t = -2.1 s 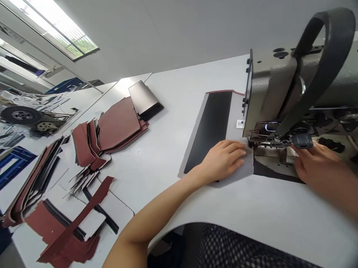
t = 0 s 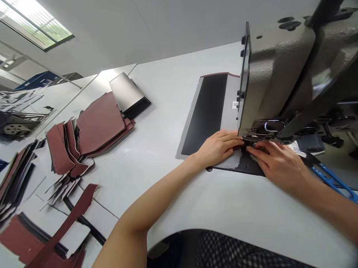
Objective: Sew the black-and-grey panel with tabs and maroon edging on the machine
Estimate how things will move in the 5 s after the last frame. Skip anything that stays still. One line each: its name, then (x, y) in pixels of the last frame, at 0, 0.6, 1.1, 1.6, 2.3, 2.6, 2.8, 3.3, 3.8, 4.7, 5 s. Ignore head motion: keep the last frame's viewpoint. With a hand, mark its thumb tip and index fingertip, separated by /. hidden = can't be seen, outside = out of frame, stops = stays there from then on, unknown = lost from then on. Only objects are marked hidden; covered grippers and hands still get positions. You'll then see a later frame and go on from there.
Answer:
black-and-grey panel with maroon edging: (211, 119) (205, 127) (211, 171) (212, 167) (199, 170) (200, 171) (199, 168) (198, 166) (199, 162) (198, 162) (199, 159)
white QR code label: (235, 105) (228, 109) (200, 133) (204, 129) (200, 134) (200, 134) (201, 134) (203, 133) (203, 131) (202, 132) (203, 129)
left hand: (232, 146)/(243, 145) (235, 149)/(243, 147) (197, 138)/(200, 130) (174, 146)/(169, 131) (237, 209)/(237, 181) (239, 208)/(245, 199) (257, 222)/(245, 201) (251, 222)/(243, 203) (250, 220)/(246, 200) (250, 217)/(253, 194) (247, 212)/(251, 190)
right hand: (259, 156)/(247, 148) (261, 155)/(250, 151) (265, 177)/(251, 163) unknown

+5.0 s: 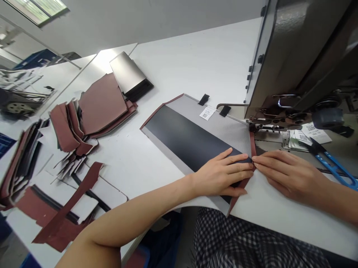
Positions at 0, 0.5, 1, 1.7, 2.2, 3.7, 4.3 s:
black-and-grey panel with maroon edging: (201, 143) (201, 121) (201, 117) (195, 143) (194, 136) (196, 109) (196, 108)
white QR code label: (208, 112) (211, 94) (210, 89) (189, 113) (192, 108) (196, 86) (194, 84)
small black tab: (225, 111) (228, 92) (227, 87) (204, 104) (206, 99) (209, 77) (206, 75)
left hand: (246, 194)/(251, 175) (240, 163)/(247, 149) (241, 151)/(248, 139) (261, 153)/(256, 139) (252, 154)/(257, 159) (239, 131)/(247, 139) (239, 124)/(247, 129)
right hand: (266, 174)/(255, 167) (264, 150)/(247, 145) (263, 145)/(248, 138) (266, 142)/(255, 136) (272, 162)/(261, 163) (263, 149)/(249, 142) (264, 149)/(250, 142)

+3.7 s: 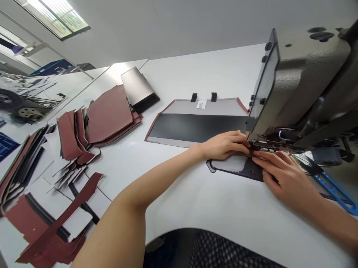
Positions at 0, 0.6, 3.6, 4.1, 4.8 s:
black-and-grey panel with maroon edging: (200, 125) (200, 124) hidden hidden (187, 222)
long white strip with black edge: (59, 210) (59, 210) (54, 219) hidden (226, 215)
left hand: (241, 149)/(249, 156) (241, 142)/(249, 146) (36, 215)/(28, 218) outside (227, 145)/(236, 139)

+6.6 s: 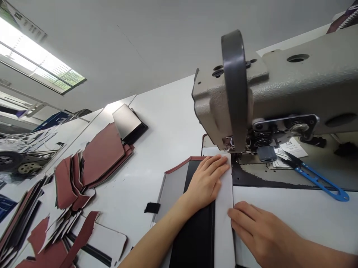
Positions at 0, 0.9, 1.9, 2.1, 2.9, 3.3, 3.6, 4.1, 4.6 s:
black-and-grey panel with maroon edging: (189, 225) (189, 232) (192, 241) (193, 242) (197, 227) (196, 223) (197, 215) (200, 212) (202, 211)
white QR code label: hidden hidden hidden hidden hidden (164, 213) (166, 202) (170, 206) (171, 207)
small black tab: hidden hidden (136, 251) (136, 250) (142, 238) (145, 232) (148, 222) (154, 226) (153, 228)
long white strip with black edge: (223, 216) (224, 224) (230, 222) (231, 223) (232, 214) (230, 214) (231, 208) (233, 217) (234, 218)
left hand: (218, 177)/(230, 168) (219, 178)/(232, 168) (225, 171)/(237, 162) (225, 171)/(236, 164) (224, 166)/(234, 164) (229, 180)/(237, 173) (229, 170)/(236, 163) (230, 227)/(240, 214) (232, 223)/(241, 208)
right hand: (242, 223)/(231, 225) (241, 250)/(239, 238) (246, 224)/(239, 220) (247, 224)/(241, 221) (245, 204)/(240, 204) (243, 197)/(241, 198) (248, 192)/(241, 194) (267, 262)/(244, 258) outside/(245, 261)

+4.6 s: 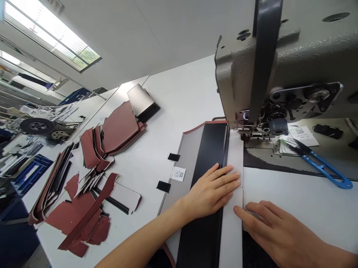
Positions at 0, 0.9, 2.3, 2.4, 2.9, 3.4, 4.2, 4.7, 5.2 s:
black-and-grey panel with maroon edging: (204, 182) (207, 157) (209, 140) (209, 137) (209, 130) (209, 132) (208, 126) (209, 120) (210, 120)
white QR code label: (178, 173) (187, 143) (191, 128) (192, 125) (195, 119) (195, 119) (194, 116) (196, 112) (196, 112)
small black tab: (163, 186) (174, 152) (180, 137) (180, 134) (184, 127) (184, 128) (183, 124) (186, 120) (186, 120)
long white strip with black edge: (233, 191) (231, 173) (234, 153) (234, 149) (234, 142) (234, 143) (234, 138) stops
left hand: (230, 194)/(241, 183) (232, 151)/(241, 147) (228, 158)/(239, 156) (229, 154)/(239, 151) (235, 176)/(243, 160) (223, 174)/(230, 170) (225, 165)/(236, 166) (235, 165)/(239, 162) (234, 166)/(239, 165)
right hand: (258, 230)/(238, 223) (257, 175)/(243, 174) (257, 173)/(248, 177) (256, 169)/(247, 172) (259, 177)/(246, 181) (257, 180)/(245, 180) (257, 168)/(245, 170) (258, 159)/(250, 165) (257, 159)/(244, 163)

